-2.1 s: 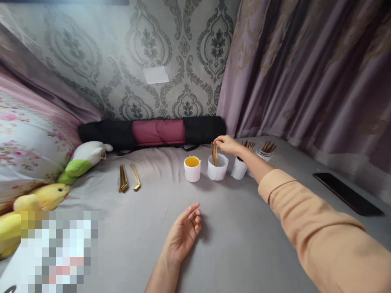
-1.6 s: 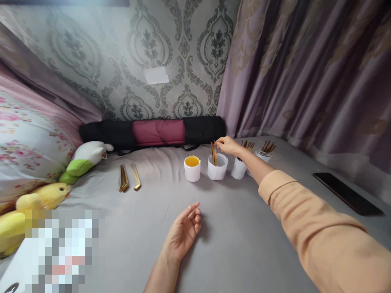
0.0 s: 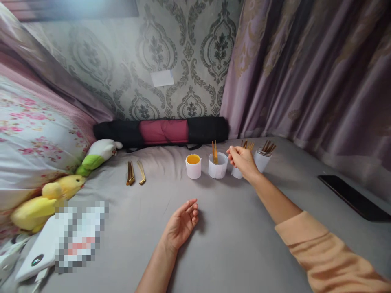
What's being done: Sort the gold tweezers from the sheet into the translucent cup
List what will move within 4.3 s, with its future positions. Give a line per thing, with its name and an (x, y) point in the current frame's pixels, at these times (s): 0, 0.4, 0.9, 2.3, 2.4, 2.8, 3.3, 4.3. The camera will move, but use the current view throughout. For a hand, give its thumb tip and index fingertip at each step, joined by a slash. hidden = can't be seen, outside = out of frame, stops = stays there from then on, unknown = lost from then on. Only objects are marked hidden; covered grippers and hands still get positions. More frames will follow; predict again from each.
left hand: (191, 203)/(196, 200) (191, 203)/(195, 201) (188, 199)/(189, 199) (140, 180)/(142, 179) (140, 179)/(143, 179) (143, 178)/(143, 177) stops
right hand: (230, 147)/(227, 153) (216, 168)/(214, 175) (202, 185)/(201, 193) (202, 189)/(201, 196) stops

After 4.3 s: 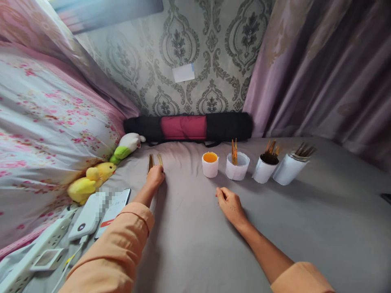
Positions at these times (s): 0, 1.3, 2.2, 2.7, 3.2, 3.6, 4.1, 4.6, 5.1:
gold tweezers: hidden hidden (160, 162) (165, 165) (171, 171) (176, 175) (184, 180) (192, 183) (192, 182)
left hand: (162, 173)/(164, 172) (161, 173)/(163, 173) (166, 169)/(165, 170) (170, 170)/(168, 171) (175, 176)/(174, 176) (182, 181)/(182, 179) (192, 189)/(192, 185) (201, 194)/(204, 191) (203, 197)/(205, 193)

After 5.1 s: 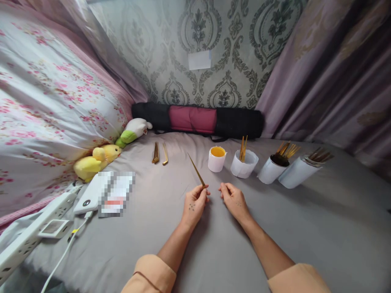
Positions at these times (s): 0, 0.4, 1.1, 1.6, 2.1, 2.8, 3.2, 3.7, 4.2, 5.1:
gold tweezers: (198, 173) (202, 170) (217, 172) (224, 179) (227, 181) (228, 181) (228, 181) (228, 182) (230, 182) (231, 185)
left hand: (207, 189)/(209, 186) (209, 193)/(213, 188) (209, 199)/(216, 191) (210, 201)/(218, 194) (211, 201)/(217, 195) (214, 198)/(214, 193) (214, 195)/(218, 196) (216, 202)/(220, 198) (217, 204)/(220, 200) (218, 206)/(221, 202)
right hand: (222, 184)/(219, 190) (222, 185)/(218, 189) (225, 185)/(219, 185) (226, 185)/(220, 183) (226, 184)/(220, 184) (227, 183)/(222, 184) (227, 183)/(222, 184) (228, 183)/(223, 186) (229, 183)/(223, 184) (245, 168)/(238, 170)

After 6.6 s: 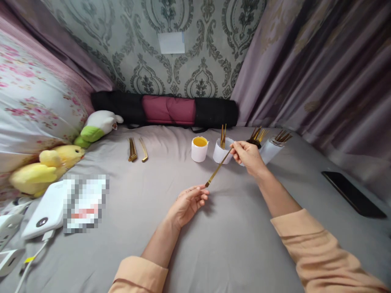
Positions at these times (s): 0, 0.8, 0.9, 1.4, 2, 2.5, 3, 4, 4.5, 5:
gold tweezers: (219, 166) (246, 136) (248, 133) (246, 129) (239, 133) (235, 136) (232, 137) (227, 137) stops
right hand: (233, 141)/(230, 148) (269, 109)/(264, 117) (271, 106)/(266, 114) (264, 104)/(258, 112) (248, 112)/(244, 117) (242, 118)/(237, 122) (236, 122)/(232, 126) (229, 128)/(226, 133) (230, 129)/(227, 132) (233, 128)/(229, 130)

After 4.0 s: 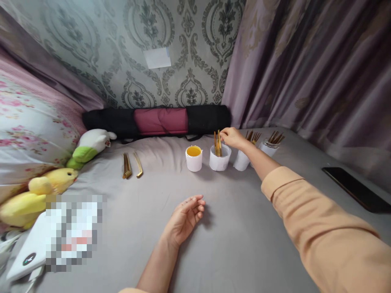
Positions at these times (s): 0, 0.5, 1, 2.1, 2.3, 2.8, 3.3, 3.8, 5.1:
left hand: (197, 200)/(201, 196) (197, 200)/(201, 197) (197, 200)/(201, 197) (196, 200)/(200, 196) (196, 200)/(200, 196) (195, 200)/(200, 197) (195, 200)/(200, 197) (195, 200)/(199, 197) (186, 187)/(186, 187)
right hand: (221, 134)/(219, 139) (222, 135)/(220, 138) (225, 134)/(222, 136) (232, 135)/(228, 137) (232, 135)/(228, 138) (232, 137)/(228, 142) unknown

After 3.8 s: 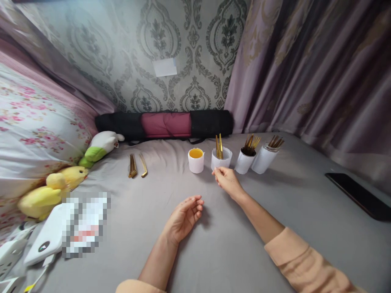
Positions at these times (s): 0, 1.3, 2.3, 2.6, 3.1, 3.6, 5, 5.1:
left hand: (196, 200)/(200, 197) (188, 187)/(188, 187) (160, 177)/(160, 176) (150, 175)/(151, 175) (143, 172)/(145, 172) stops
right hand: (215, 168)/(213, 175) (206, 180)/(204, 187) stops

